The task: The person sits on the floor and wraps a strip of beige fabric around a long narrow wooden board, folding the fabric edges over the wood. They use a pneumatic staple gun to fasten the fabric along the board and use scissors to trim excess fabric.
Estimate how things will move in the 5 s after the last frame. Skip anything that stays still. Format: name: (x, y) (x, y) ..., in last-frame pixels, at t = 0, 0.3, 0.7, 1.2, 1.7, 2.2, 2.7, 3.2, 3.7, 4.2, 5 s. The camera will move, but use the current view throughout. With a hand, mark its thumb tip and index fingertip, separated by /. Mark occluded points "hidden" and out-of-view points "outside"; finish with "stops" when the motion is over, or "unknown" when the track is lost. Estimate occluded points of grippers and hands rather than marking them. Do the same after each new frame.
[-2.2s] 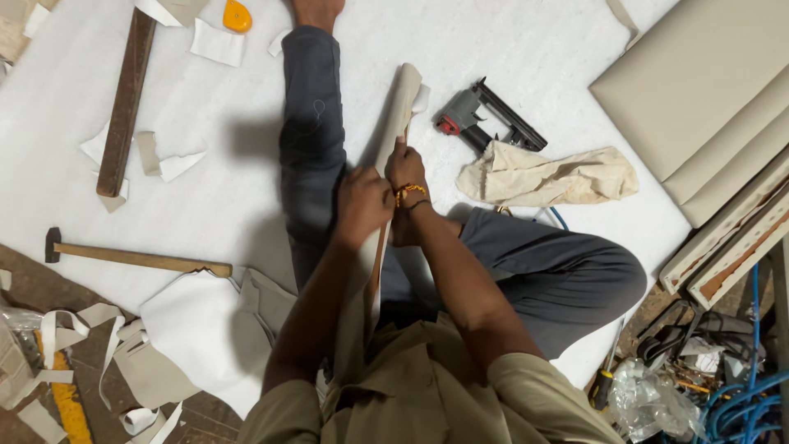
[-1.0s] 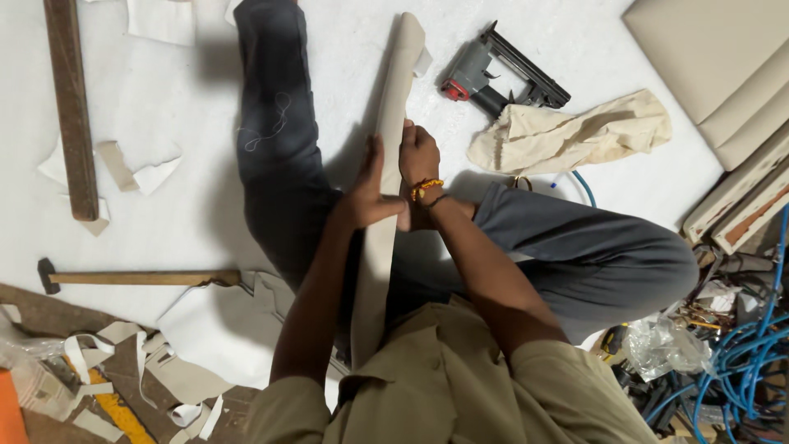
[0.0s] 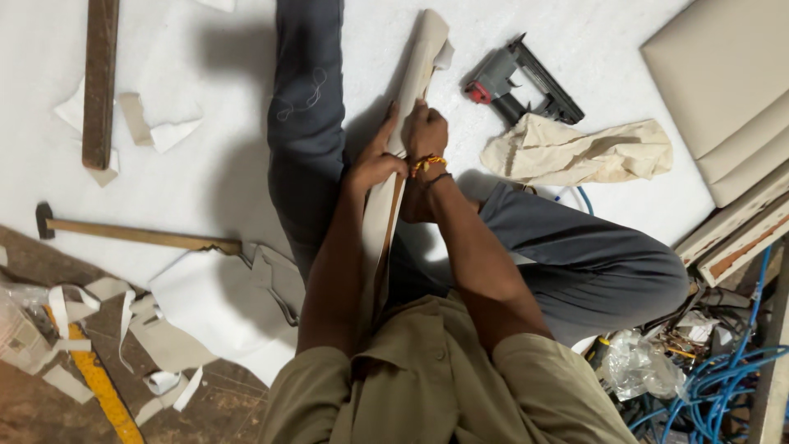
wooden board wrapped in beige fabric: (388, 185) (382, 192) (383, 183) (378, 181) (376, 183) (377, 179) (380, 185) (382, 180) stops
grey and red pneumatic staple gun: (515, 84) (515, 84) (515, 84) (515, 84) (514, 86) (509, 80) (441, 116) (542, 55) (542, 81) stops
crumpled cream cloth: (577, 152) (577, 152) (577, 152) (577, 152) (577, 152) (577, 152) (577, 152) (577, 152) (590, 152) (707, 287) (696, 270)
left hand: (405, 169)/(400, 97) (406, 175)/(388, 97) (387, 86)/(392, 81) (410, 113)/(415, 79) (391, 126)/(392, 88) (388, 127)/(386, 86) (394, 129)/(388, 89) (396, 131)/(391, 89) (384, 130)/(381, 90) (384, 126)/(384, 85) (396, 112)/(376, 80)
right hand: (421, 83)/(410, 109) (416, 90)/(408, 114) (415, 91)/(405, 111) (413, 94)/(405, 112) (485, 63)/(498, 70) (493, 103)/(510, 85) (459, 144)/(451, 121) (538, 90)/(548, 59) (575, 149)/(578, 133) (746, 275)/(759, 263) (391, 191)/(399, 191)

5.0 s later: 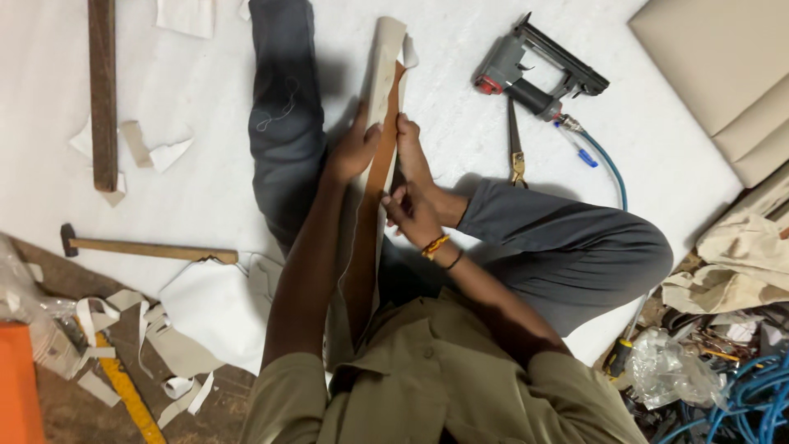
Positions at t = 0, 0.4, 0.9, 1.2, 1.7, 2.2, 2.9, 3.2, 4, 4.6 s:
wooden board wrapped in beige fabric: (371, 187) (373, 180) (379, 192) (381, 189) (384, 181) (389, 192) (386, 187) (387, 187) (384, 192) (375, 188)
left hand: (383, 121)/(364, 93) (366, 115)/(381, 116) (369, 136)/(400, 130) (363, 143)/(384, 125) (366, 150)/(374, 126) (385, 163)/(381, 134) (386, 161)/(381, 130) (387, 162)/(385, 131) (399, 205)/(371, 142) (388, 189)/(372, 120)
right hand: (386, 199)/(395, 199) (407, 130)/(370, 140) (411, 130)/(381, 142) (399, 156)/(384, 145) (389, 182)/(391, 137) (395, 199)/(397, 166) (386, 175)/(389, 195) (393, 176)/(394, 191) (403, 112)/(394, 139) (396, 114)/(392, 136)

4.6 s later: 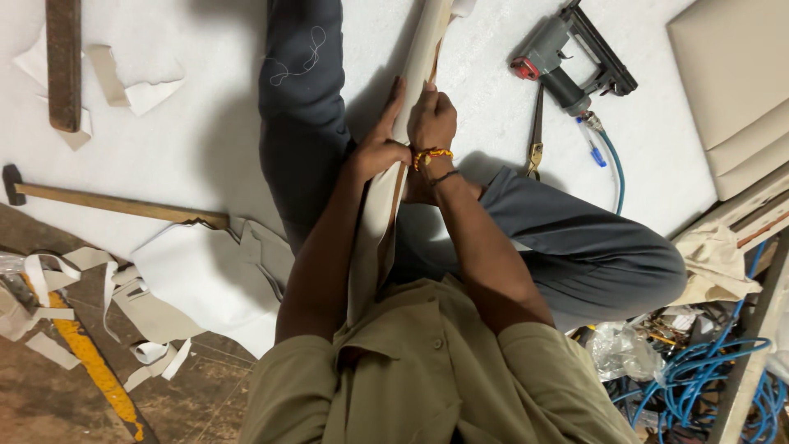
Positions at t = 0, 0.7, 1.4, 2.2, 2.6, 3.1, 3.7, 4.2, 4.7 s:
grey and red pneumatic staple gun: (571, 62) (571, 62) (570, 56) (461, 95) (462, 88) (533, 48) (537, 58) stops
left hand: (407, 158)/(402, 79) (413, 148)/(418, 82) (413, 168)/(408, 93) (417, 164)/(413, 94) (415, 166)/(412, 96) (411, 160)/(395, 84) (384, 164)/(380, 164) (379, 152)/(373, 143) (341, 229)/(367, 181)
right hand: (432, 78)/(419, 100) (422, 83)/(420, 90) (527, 87)/(564, 61) (476, 115)/(472, 97) (476, 108)/(478, 86) (524, 77)/(524, 54) (399, 157)/(381, 127) (407, 148)/(384, 125) (431, 158)/(413, 106)

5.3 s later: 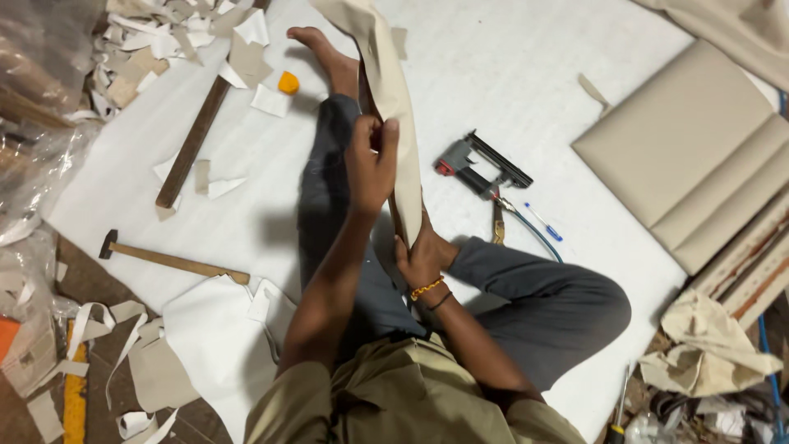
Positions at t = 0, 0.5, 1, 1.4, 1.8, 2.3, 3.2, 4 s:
wooden board wrapped in beige fabric: (402, 166) (406, 172) (434, 161) (407, 161) (358, 163) (402, 151) (411, 131) (420, 129)
left hand: (389, 125)/(384, 131) (395, 97)/(392, 111) (431, 123)/(418, 140) (389, 120)/(388, 134) (313, 112)/(334, 127) (402, 101)/(391, 123) (402, 91)/(404, 116) (414, 84)/(414, 114)
right hand: (399, 239)/(421, 201) (395, 247)/(417, 220) (407, 210)/(438, 156) (380, 209)/(410, 163) (352, 217)/(381, 166) (376, 210)/(400, 165) (415, 142)/(434, 99) (432, 95)/(447, 71)

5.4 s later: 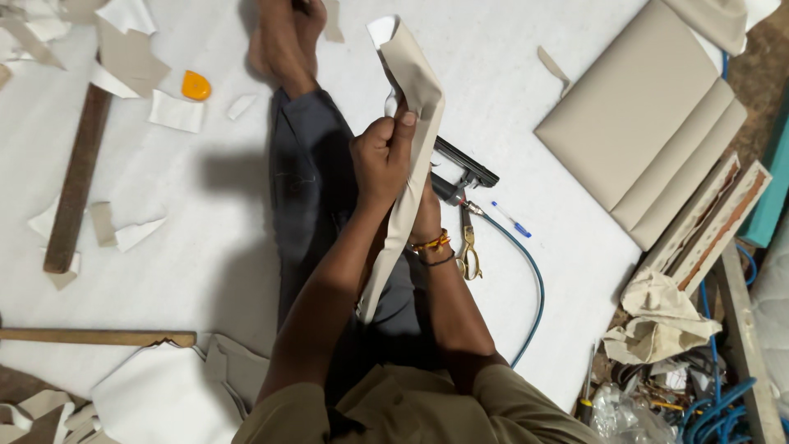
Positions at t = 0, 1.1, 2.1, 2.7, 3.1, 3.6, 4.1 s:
wooden board wrapped in beige fabric: (414, 170) (408, 166) (430, 199) (387, 185) (379, 184) (364, 158) (314, 153)
grey and red pneumatic staple gun: (459, 170) (459, 174) (430, 142) (520, 280) (503, 294) stops
left hand: (411, 114)/(399, 146) (412, 104)/(404, 132) (454, 131)/(448, 123) (384, 119)/(378, 136) (372, 158)/(362, 172) (366, 91)/(348, 107) (280, 121)/(296, 146)
right hand: (407, 180)/(411, 158) (434, 176)/(447, 166) (482, 170)/(496, 150) (508, 286)/(517, 278) (445, 260)/(455, 242) (346, 207)/(360, 154) (305, 221)/(339, 164)

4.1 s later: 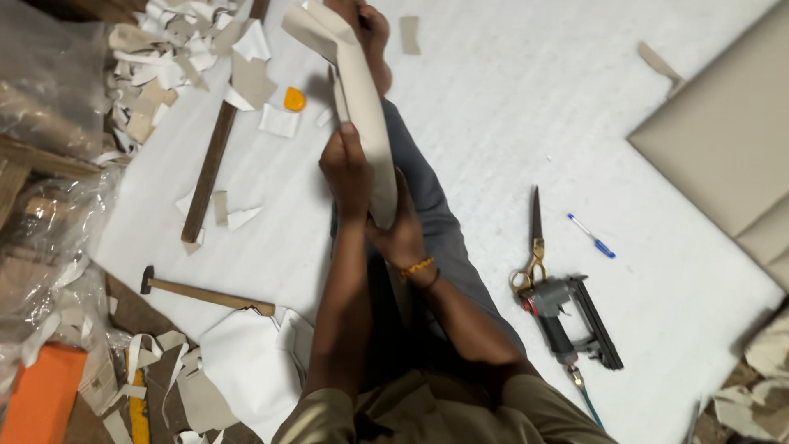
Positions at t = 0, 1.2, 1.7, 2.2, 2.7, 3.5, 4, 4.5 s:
wooden board wrapped in beige fabric: (374, 154) (327, 173) (318, 180) (325, 184) (410, 152) (458, 143) (460, 141) (474, 153)
left hand: (345, 125)/(359, 148) (297, 175)/(308, 181) (275, 170)/(292, 190) (277, 177)/(298, 190) (396, 141)/(401, 146) (445, 132)/(442, 159) (443, 127)/(440, 154) (473, 121)/(459, 152)
right hand: (361, 216)/(395, 166) (339, 125)/(318, 142) (313, 122)/(291, 147) (320, 125)/(300, 154) (438, 109)/(393, 112) (450, 155)/(493, 114) (449, 151)/(493, 106) (560, 288)/(583, 287)

